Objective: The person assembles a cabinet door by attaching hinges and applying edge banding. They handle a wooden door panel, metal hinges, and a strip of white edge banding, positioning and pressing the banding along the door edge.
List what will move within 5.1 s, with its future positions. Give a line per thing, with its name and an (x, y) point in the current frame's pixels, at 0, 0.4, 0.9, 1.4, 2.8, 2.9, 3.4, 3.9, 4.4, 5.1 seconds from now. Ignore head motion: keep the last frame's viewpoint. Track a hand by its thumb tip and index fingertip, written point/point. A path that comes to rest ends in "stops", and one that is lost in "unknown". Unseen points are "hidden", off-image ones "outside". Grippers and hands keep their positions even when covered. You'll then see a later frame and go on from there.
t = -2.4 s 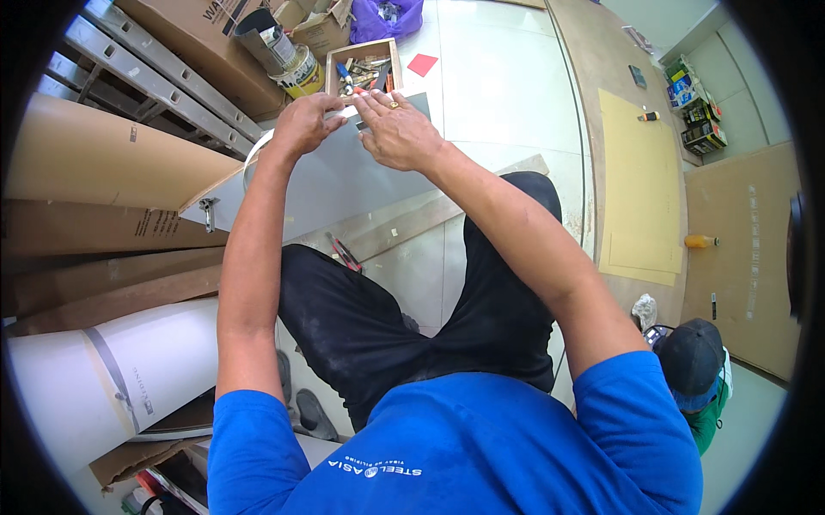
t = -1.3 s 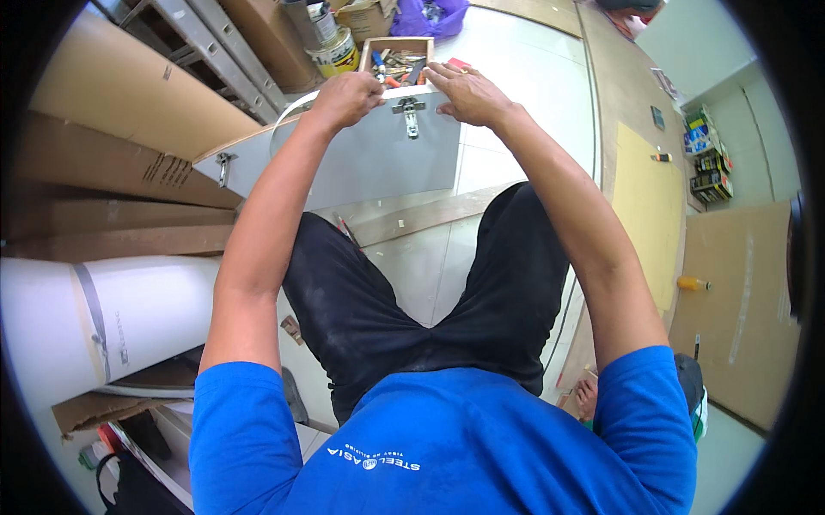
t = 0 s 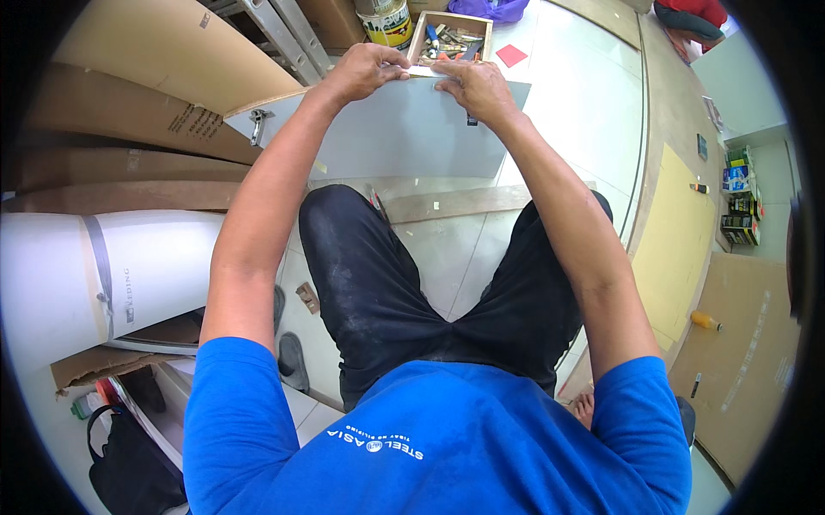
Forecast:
grey cabinet door with hinges: (387, 129) (393, 130) (393, 127) (398, 132) (414, 135) (413, 135) (411, 132) (397, 129) (370, 132) (375, 127)
left hand: (405, 76)/(405, 65) (406, 80)/(405, 70) (417, 79)/(406, 68) (433, 80)/(415, 67) (510, 56)/(485, 39) (515, 63)/(488, 41) (503, 52)/(484, 33) (473, 19)/(464, 13) (315, 97)/(312, 76) (310, 81)/(310, 71)
right hand: (439, 86)/(436, 65) (440, 81)/(440, 68) (440, 73)/(441, 42) (474, 52)/(481, 24) (526, 67)/(522, 62) (526, 66)/(523, 63) (514, 74)/(523, 57) (517, 55)/(523, 49) (410, 79)/(409, 63) (407, 80)/(407, 71)

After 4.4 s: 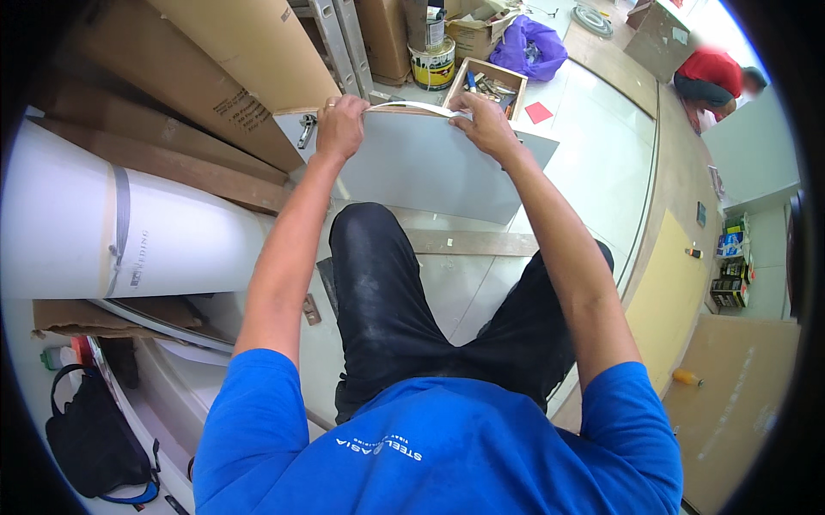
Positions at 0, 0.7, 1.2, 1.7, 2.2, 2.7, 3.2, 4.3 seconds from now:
white edge banding strip: (406, 104) (411, 109) (410, 111) (406, 110) (412, 111) (424, 111) stops
left hand: (365, 117)/(367, 97) (365, 101)/(366, 92) (367, 112)/(368, 104) (370, 112)/(369, 105) (399, 134)/(412, 103) (409, 144)/(405, 103) (406, 127)/(408, 103) (412, 134)/(415, 109)
right hand: (456, 121)/(457, 106) (453, 121)/(454, 112) (452, 120)/(451, 115) (438, 123)/(438, 93) (426, 146)/(423, 108) (465, 146)/(474, 99) (482, 139)/(477, 95) (477, 149)/(466, 111)

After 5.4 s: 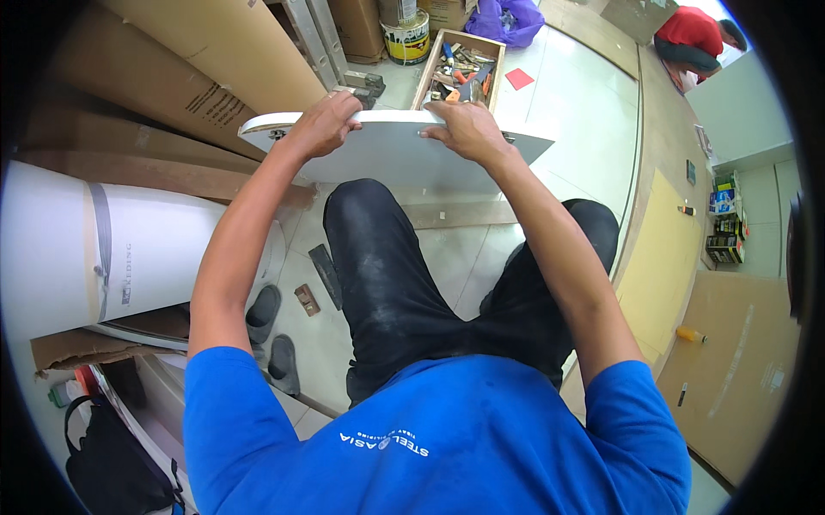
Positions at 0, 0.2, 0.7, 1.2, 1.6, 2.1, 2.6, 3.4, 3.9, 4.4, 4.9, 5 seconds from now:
grey cabinet door with hinges: (400, 152) (397, 155) (432, 151) (418, 152) (418, 153) (418, 152) (455, 146) (418, 158) (419, 158) (432, 157) stops
white edge banding strip: (397, 116) (395, 119) (443, 107) (435, 104) (434, 103) (435, 104) (456, 109) (434, 108) (434, 108) (447, 108) (437, 105) (436, 105)
left hand: (357, 121)/(357, 110) (348, 128)/(356, 106) (328, 123)/(339, 101) (299, 130)/(298, 108) (302, 127)/(303, 113) (306, 129)/(304, 113) (289, 130)/(292, 120) (290, 115)/(294, 104) (298, 104)/(295, 114) (297, 112)/(291, 119) stops
right hand: (432, 137)/(440, 111) (433, 133)/(445, 113) (455, 124)/(446, 84) (397, 112)/(390, 96) (398, 111)/(393, 105) (401, 113)/(394, 107) (399, 118)/(391, 113) (398, 114)/(389, 110) (396, 114)/(388, 111) (381, 122)/(379, 101) (350, 117)/(362, 100) (347, 117)/(360, 103)

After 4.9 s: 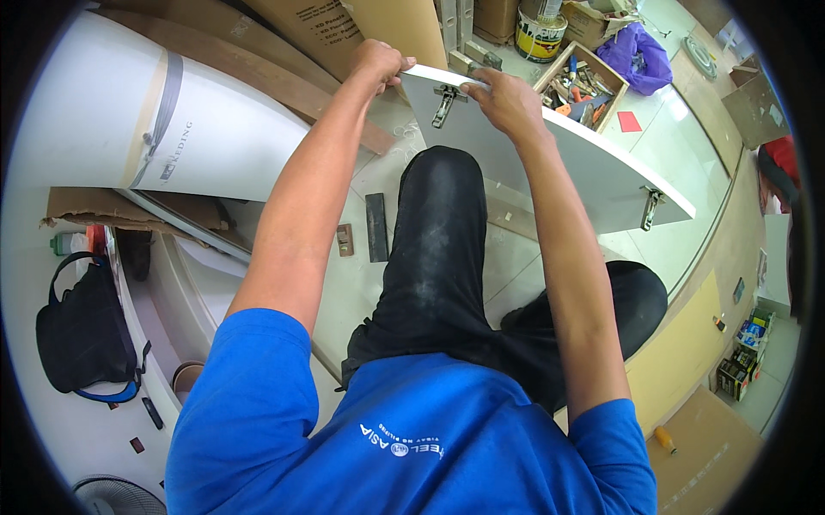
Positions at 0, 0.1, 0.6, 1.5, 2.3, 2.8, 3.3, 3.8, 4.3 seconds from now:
grey cabinet door with hinges: (528, 161) (528, 160) (533, 163) (534, 168) (526, 160) (548, 179) (544, 176) (546, 165) (548, 164)
white edge banding strip: (552, 117) (551, 116) (552, 120) (553, 125) (537, 120) (553, 133) (546, 130) (555, 136) (559, 133)
left hand: (410, 63)/(404, 64) (410, 63)/(405, 64) (414, 63)/(404, 70) (413, 68)/(401, 72) (419, 70)/(406, 77) (402, 69)/(390, 77) (389, 61)/(385, 65) (394, 82)/(401, 68) (423, 39)/(415, 31)
right hand: (466, 90)/(482, 79) (462, 88)/(479, 80) (459, 93)/(478, 84) (459, 94)/(479, 92) (469, 98)/(489, 88) (447, 101)/(468, 98) (441, 96)/(455, 90) (448, 100)/(460, 92) (457, 104)/(471, 76)

